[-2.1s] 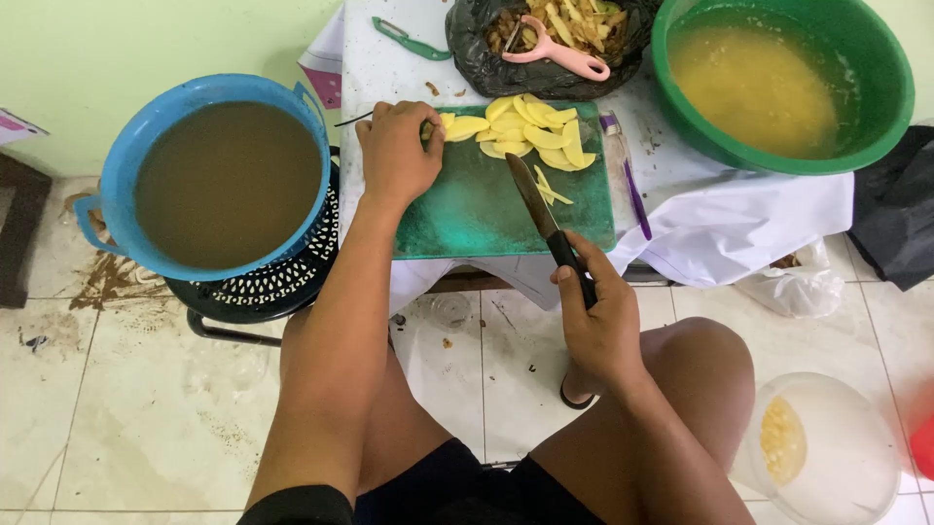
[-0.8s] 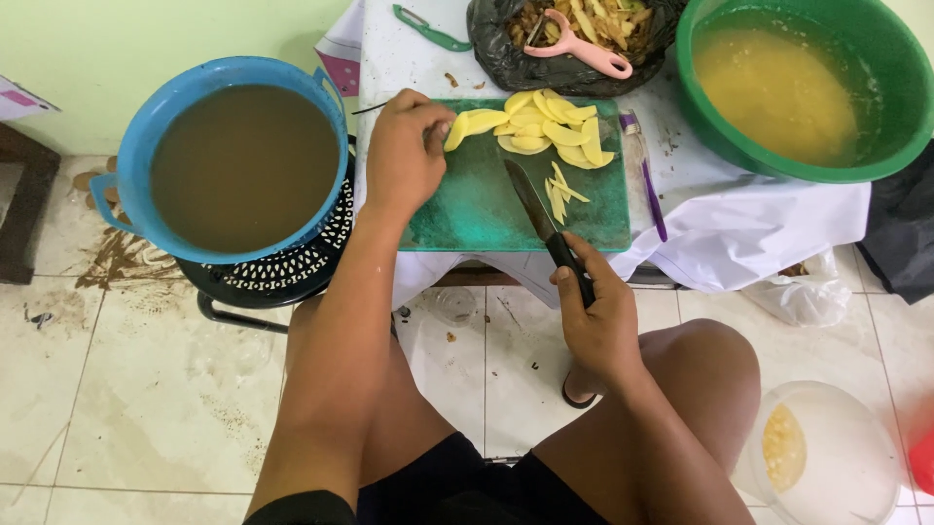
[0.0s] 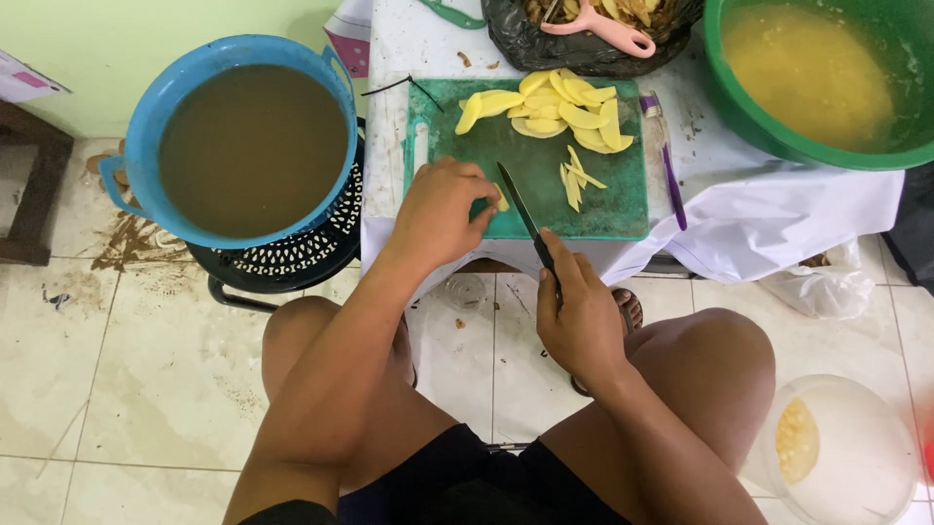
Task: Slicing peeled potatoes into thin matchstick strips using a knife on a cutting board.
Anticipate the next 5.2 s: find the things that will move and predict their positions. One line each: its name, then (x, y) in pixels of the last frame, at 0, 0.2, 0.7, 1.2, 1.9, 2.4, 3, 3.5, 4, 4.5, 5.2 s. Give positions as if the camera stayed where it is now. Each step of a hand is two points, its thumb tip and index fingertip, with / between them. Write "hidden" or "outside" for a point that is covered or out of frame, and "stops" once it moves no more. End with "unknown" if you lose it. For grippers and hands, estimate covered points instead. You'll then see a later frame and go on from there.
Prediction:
black-handled kitchen knife: (534, 235) (529, 236) (520, 237) (519, 235) (513, 225) (532, 228) (517, 235) (514, 229) (523, 219) (514, 231) (506, 214)
right hand: (550, 276)/(544, 234) (544, 278)/(536, 235) (532, 285)/(525, 237) (535, 286)/(525, 237) (526, 273)/(519, 226) (545, 278)/(536, 231) (532, 286)/(524, 239) (526, 279)/(518, 229) (534, 265)/(528, 219) (528, 278)/(519, 230) (522, 265)/(514, 213)

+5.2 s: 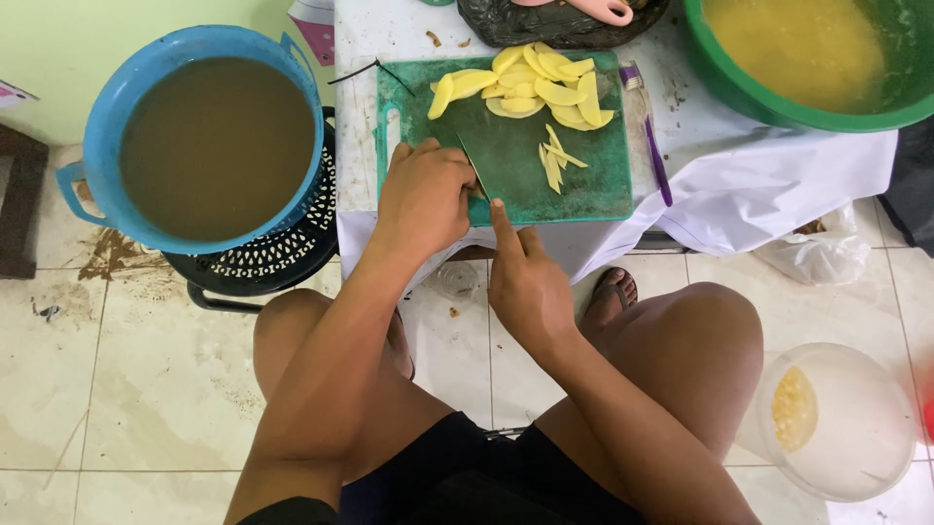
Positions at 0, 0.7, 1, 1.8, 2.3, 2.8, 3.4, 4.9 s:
right hand: (509, 253)/(497, 200) (510, 268)/(498, 217) (513, 270)/(499, 221) (515, 253)/(506, 205) (505, 268)/(495, 219) (502, 257)/(491, 205) (505, 267)/(494, 220) (498, 269)/(487, 221)

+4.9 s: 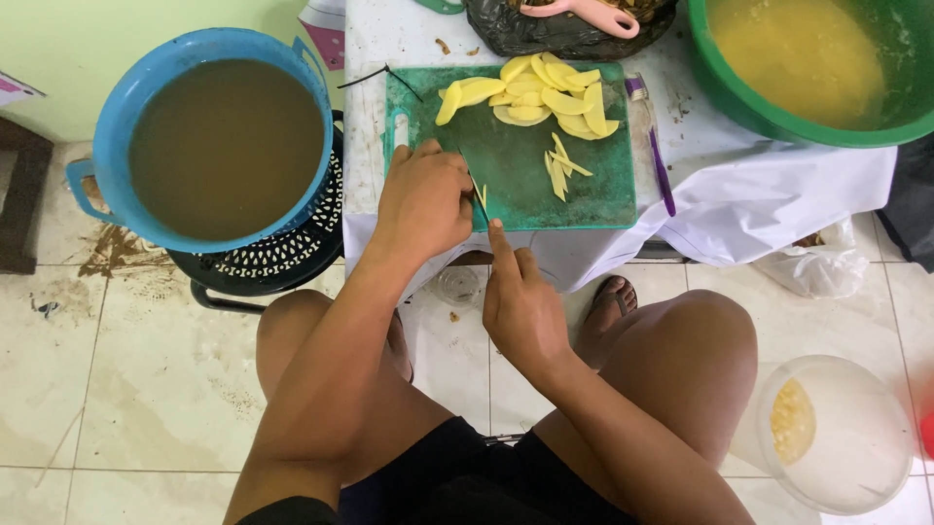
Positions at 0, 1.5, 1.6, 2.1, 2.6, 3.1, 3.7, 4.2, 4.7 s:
black-handled kitchen knife: (487, 220) (526, 214) (546, 210) (566, 192) (573, 190) (570, 199) (566, 190) (630, 174) (587, 186)
left hand: (461, 194)/(463, 204) (435, 175)/(447, 165) (450, 177)/(464, 166) (517, 198)/(538, 175) (543, 190)/(550, 179) (553, 194)/(562, 185) (513, 157)/(558, 122) (449, 135)/(437, 107) (430, 112)/(435, 108)
right hand: (501, 272)/(492, 224) (541, 253)/(533, 208) (558, 248)/(551, 206) (580, 242)/(563, 202) (583, 240)/(565, 202) (576, 244)/(559, 206) (579, 240)/(584, 189) (649, 230)/(635, 187) (606, 235)/(598, 194)

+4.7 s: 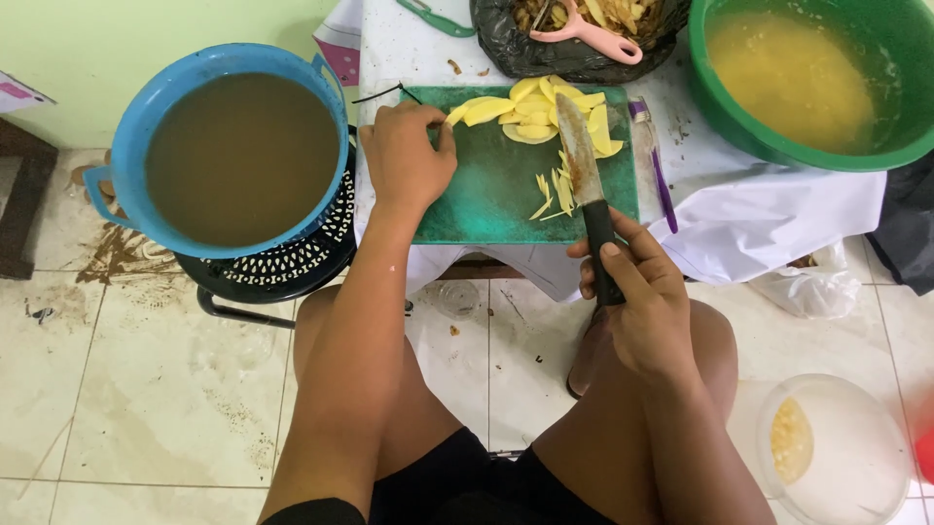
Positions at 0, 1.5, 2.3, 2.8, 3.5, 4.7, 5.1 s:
black-handled kitchen knife: (593, 201) (520, 225) (509, 227) (505, 225) (496, 214) (500, 227) (498, 223)
yellow potato slice: (454, 117) (486, 193) (493, 203) (489, 204) stops
left hand: (443, 128)/(447, 125) (462, 186)/(464, 200) (477, 198)/(481, 205) stops
right hand: (611, 248)/(603, 209) (536, 266)/(531, 223) (525, 279)/(516, 226) (522, 281)/(512, 230) (512, 271)/(501, 216) (517, 284)/(508, 229) (513, 281)/(505, 224)

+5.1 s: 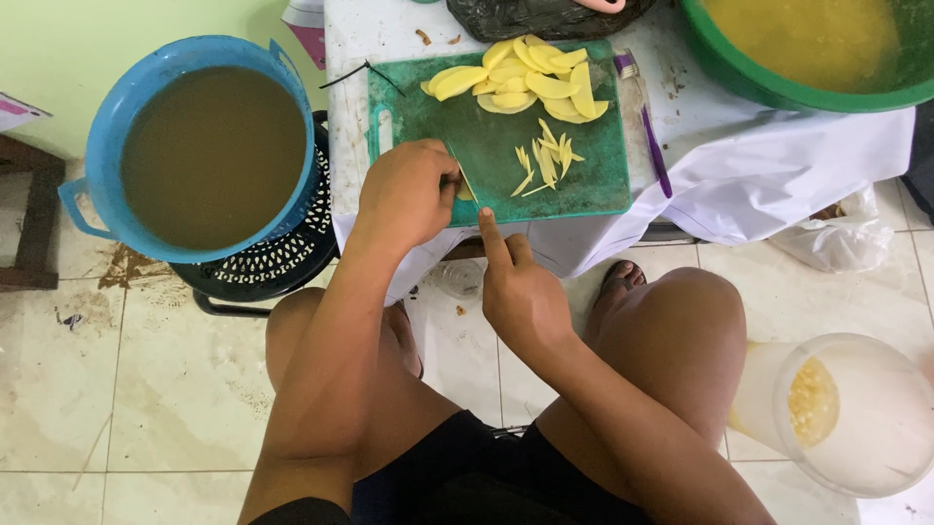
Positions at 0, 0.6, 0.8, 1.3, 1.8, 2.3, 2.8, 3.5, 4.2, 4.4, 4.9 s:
black-handled kitchen knife: (479, 207) (495, 195) (482, 205) (476, 211) (473, 196) (477, 207) (474, 210) (470, 195) (476, 213) stops
right hand: (502, 266)/(485, 207) (513, 255)/(502, 196) (505, 265)/(488, 206) (498, 272)/(482, 214) (494, 254)/(481, 198) (498, 264)/(484, 209) (494, 271)/(480, 213) (489, 253)/(478, 195) (495, 271)/(481, 215) stops

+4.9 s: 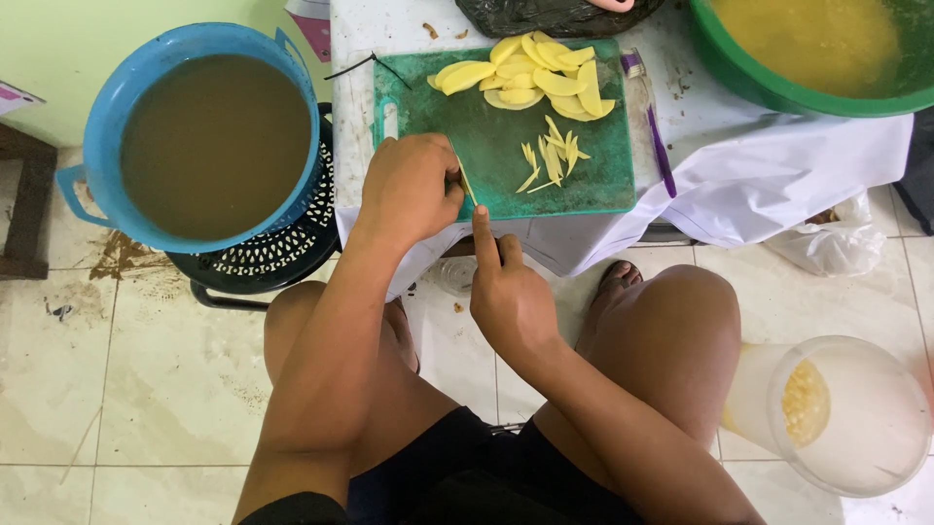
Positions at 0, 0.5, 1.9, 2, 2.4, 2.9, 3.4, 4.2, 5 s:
black-handled kitchen knife: (476, 206) (486, 185) (470, 197) (469, 193) (491, 193) (475, 208) (469, 198) (477, 201) (565, 176)
left hand: (453, 188)/(451, 189) (452, 181)/(450, 193) (451, 186)/(450, 193) (450, 185)/(449, 194) (449, 184)/(451, 188) (450, 184)/(449, 192) (448, 178)/(442, 196) (424, 165)/(430, 155) (534, 196)/(552, 160)
right hand: (494, 268)/(481, 208) (498, 248)/(493, 187) (487, 259)/(477, 197) (483, 254)/(475, 193) (504, 252)/(496, 197) (491, 264)/(481, 207) (485, 255)/(479, 198) (497, 252)/(483, 202) (580, 223)/(565, 184)

